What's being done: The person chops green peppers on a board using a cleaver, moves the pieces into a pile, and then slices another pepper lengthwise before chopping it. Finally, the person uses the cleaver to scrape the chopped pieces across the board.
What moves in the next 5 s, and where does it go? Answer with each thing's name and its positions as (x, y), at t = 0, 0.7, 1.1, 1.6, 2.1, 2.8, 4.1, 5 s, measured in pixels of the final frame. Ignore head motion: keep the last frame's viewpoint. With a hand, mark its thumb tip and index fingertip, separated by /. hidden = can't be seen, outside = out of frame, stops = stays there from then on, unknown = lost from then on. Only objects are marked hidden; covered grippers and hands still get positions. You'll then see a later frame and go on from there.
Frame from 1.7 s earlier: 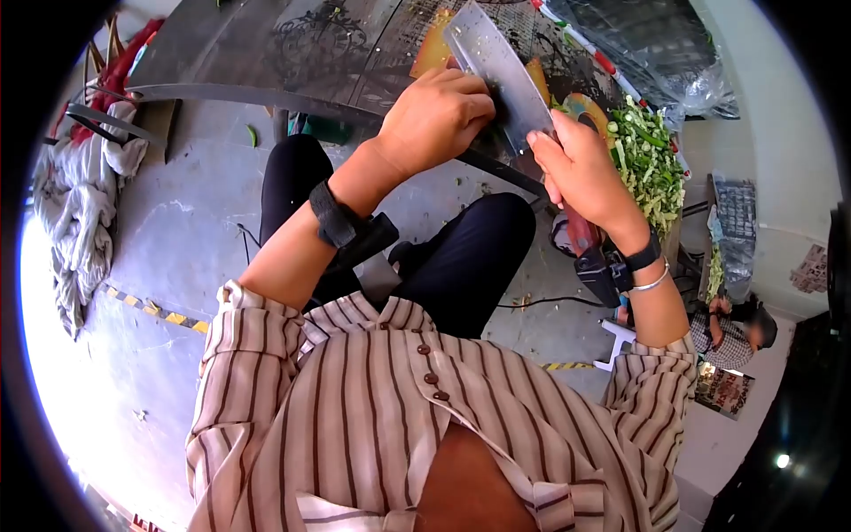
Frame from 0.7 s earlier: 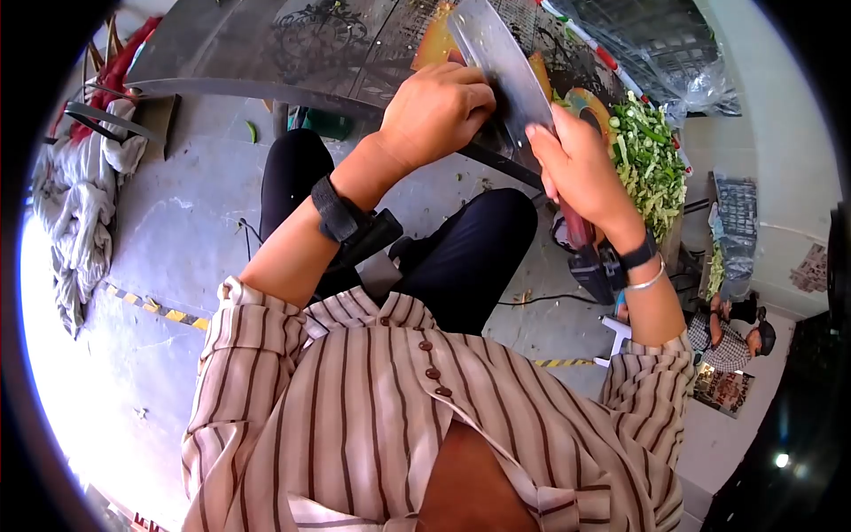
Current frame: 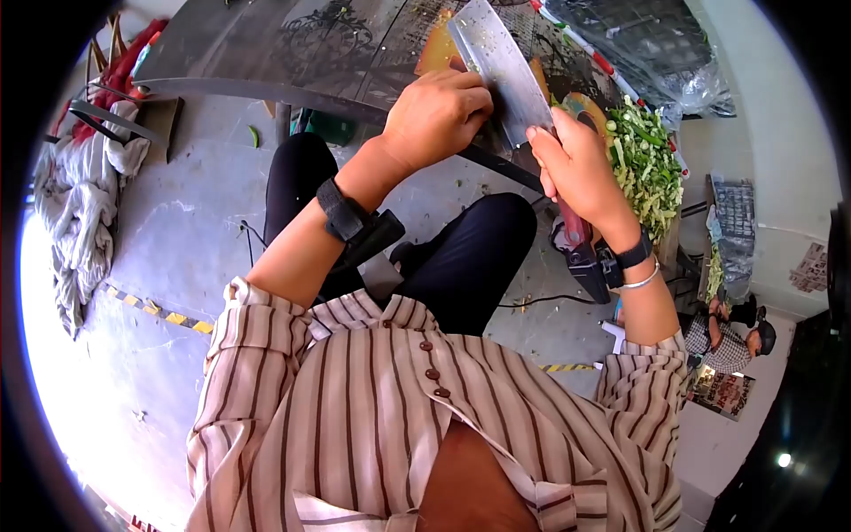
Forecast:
cleaver with red-brown handle: (505, 80) (520, 57) (503, 78) (488, 41) (496, 71) (560, 52) (590, 153) (597, 151)
bunch of sliced green pepper strips: hidden (500, 111) (499, 111) (498, 111) (500, 111) (502, 111) (549, 118) (549, 118)
left hand: (480, 112)/(483, 109) (480, 113)/(483, 110) (476, 113)/(480, 109) (478, 113)/(484, 109) (474, 109)/(479, 106) (487, 101)/(487, 97) (440, 57)/(427, 62) outside
right hand: (529, 130)/(540, 147) (536, 90)/(541, 107) (526, 122)/(529, 132) (500, 67)/(507, 82) (523, 115)/(531, 131) (564, 86)/(561, 103) (594, 191)/(586, 205) (590, 189)/(582, 204)

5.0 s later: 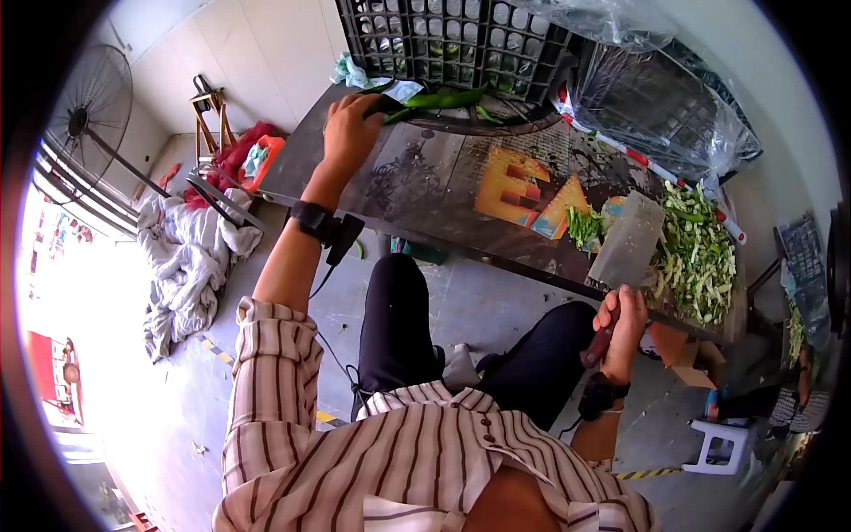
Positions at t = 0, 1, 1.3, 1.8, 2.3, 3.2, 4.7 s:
cleaver with red-brown handle: (628, 247) (626, 248) (626, 247) (626, 246) (626, 246) (622, 250) (587, 214)
long curved green pepper: (376, 90) (376, 90) (376, 90) (350, 110) (364, 95) (417, 195) (491, 226)
left hand: (374, 113)/(370, 93) (421, 107)/(435, 89) (397, 107)/(398, 85) (376, 114)/(373, 98) (348, 110)/(342, 97) (439, 176)/(441, 157) (525, 241)/(529, 220)
right hand: (626, 284)/(621, 299) (626, 285)/(621, 301) (625, 286)/(619, 303) (625, 285)/(619, 304) (625, 286)/(618, 303) (625, 284)/(617, 299) (595, 262)/(594, 272)

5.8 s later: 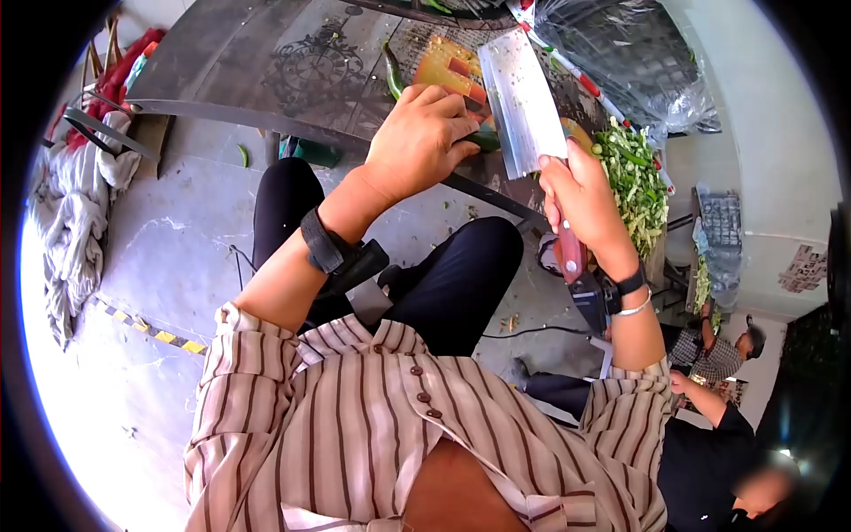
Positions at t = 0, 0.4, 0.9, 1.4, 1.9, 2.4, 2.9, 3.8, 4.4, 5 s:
cleaver with red-brown handle: (527, 112) (528, 131) (529, 136) (529, 135) (526, 131) (524, 124) (510, 115) (605, 139) (620, 239) (613, 264)
long curved green pepper: (432, 120) (430, 122) (428, 124) (427, 123) (426, 124) (424, 124) (420, 124) (445, 92) (457, 85) (473, 92)
left hand: (471, 149)/(478, 127) (469, 148)/(476, 126) (470, 142)/(480, 120) (471, 143)/(482, 119) (469, 142)/(483, 119) (469, 140)/(476, 120) (465, 143)/(476, 122) (477, 114)/(484, 83) (494, 101)/(496, 78) (569, 167)/(595, 141)
right hand: (542, 160)/(547, 175) (547, 185)/(552, 198) (547, 189)/(548, 200) (544, 188)/(545, 199) (542, 182)/(543, 194) (541, 173)/(543, 185) (523, 158)/(526, 169) (609, 186)/(602, 195) (612, 281)/(603, 288) (606, 300)/(595, 305)

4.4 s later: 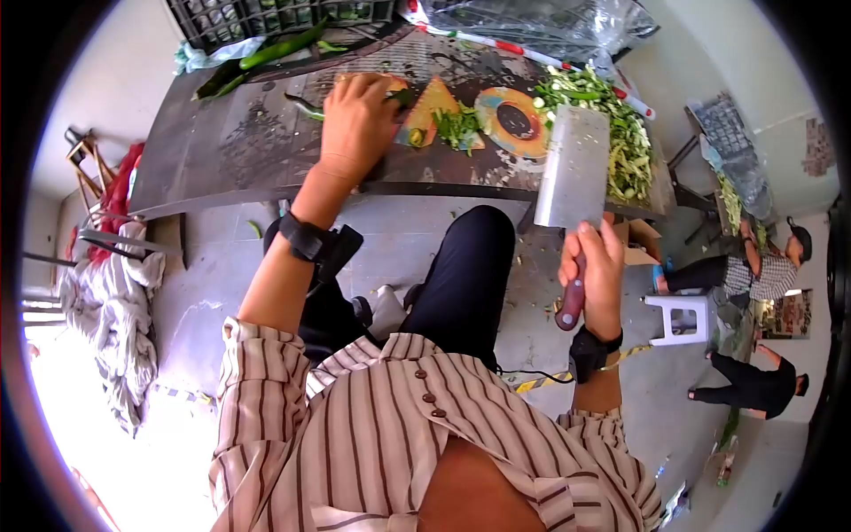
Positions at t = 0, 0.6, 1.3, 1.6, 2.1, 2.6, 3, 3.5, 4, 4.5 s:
cleaver with red-brown handle: (574, 177) (585, 206) (562, 196) (512, 176) (453, 180) (430, 177) (430, 179) (431, 169) stops
long curved green pepper: (348, 112) (358, 111) (358, 124) (340, 141) (331, 140) (329, 139) (340, 137) stops
left hand: (397, 106)/(390, 87) (483, 130)/(498, 94) (365, 133)/(390, 109) (353, 150)/(368, 126) (347, 150)/(356, 124) (347, 159)/(354, 139) stops
right hand: (584, 224)/(578, 235) (592, 247)/(584, 256) (570, 242)/(567, 255) (528, 228)/(525, 242) (477, 227)/(474, 237) (454, 221)/(450, 235) (454, 219)/(448, 232) (453, 210)/(447, 226) (446, 213)/(442, 229) (445, 211)/(445, 231)

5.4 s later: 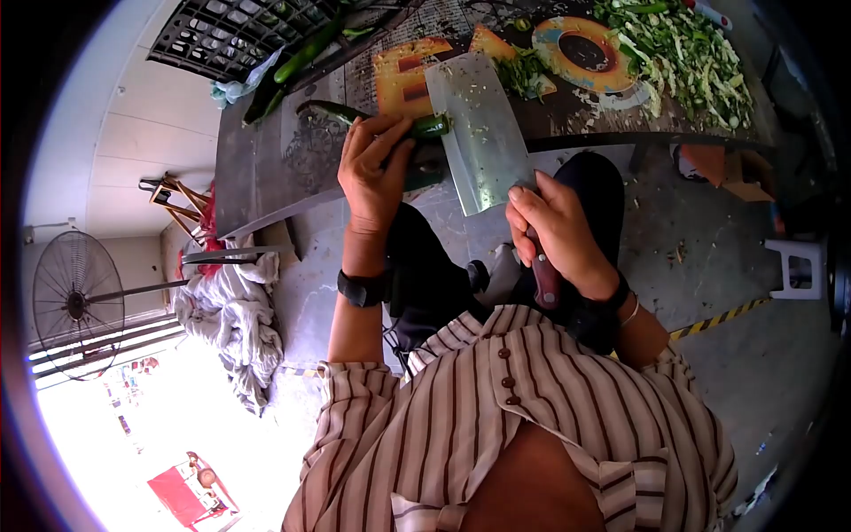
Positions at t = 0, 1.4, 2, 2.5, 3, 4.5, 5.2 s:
cleaver with red-brown handle: (481, 141) (470, 133) (465, 128) (471, 137) (469, 136) (453, 137) (438, 148)
long curved green pepper: (379, 125) (383, 126) (371, 138) (386, 136) (389, 137) (392, 132) (397, 133)
left hand: (406, 141)/(406, 120) (359, 126)/(364, 100) (333, 146)/(330, 128) (341, 150)/(339, 134) (345, 154)/(342, 141) (357, 157)/(353, 141) (363, 158)/(359, 144)
right hand: (513, 189)/(519, 208) (502, 174)/(507, 191) (500, 171)/(507, 188) (507, 183)/(518, 199) (504, 173)/(516, 192) (491, 168)/(500, 182) (473, 176)/(476, 188)

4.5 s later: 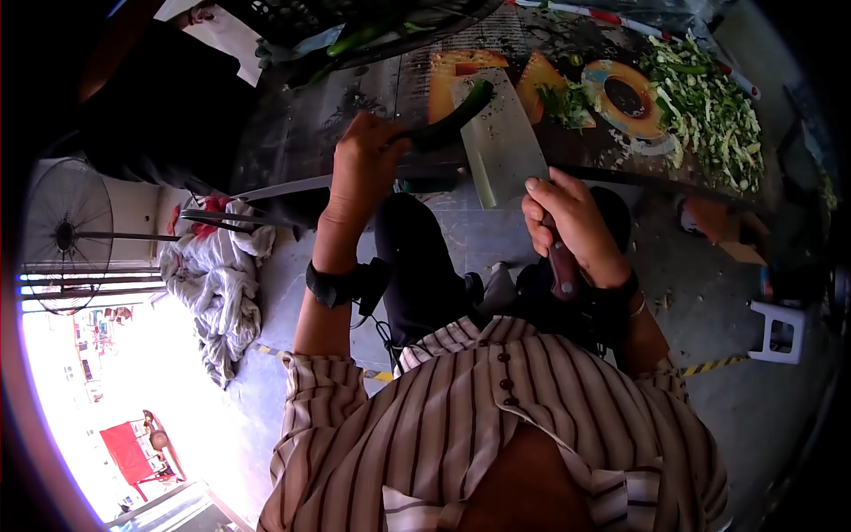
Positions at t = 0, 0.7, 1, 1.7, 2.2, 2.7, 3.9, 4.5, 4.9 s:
cleaver with red-brown handle: (503, 146) (487, 153) (477, 151) (469, 150) (465, 155) (455, 155) (439, 148) (435, 150) (433, 154)
left hand: (402, 144)/(402, 128) (407, 146)/(407, 132) (411, 148)/(409, 136) (392, 156)/(394, 136) (390, 160)/(390, 147) (390, 161)/(391, 147) (385, 167)/(382, 159) (386, 170)/(384, 172) (385, 166)/(387, 168)
right hand: (531, 182)/(535, 197) (514, 185)/(513, 198) (506, 183)/(503, 194) (495, 182)/(495, 196) (492, 187)/(492, 202) (478, 183)/(479, 197) (461, 177)/(451, 186) (457, 178)/(457, 193) (455, 183)/(453, 193)

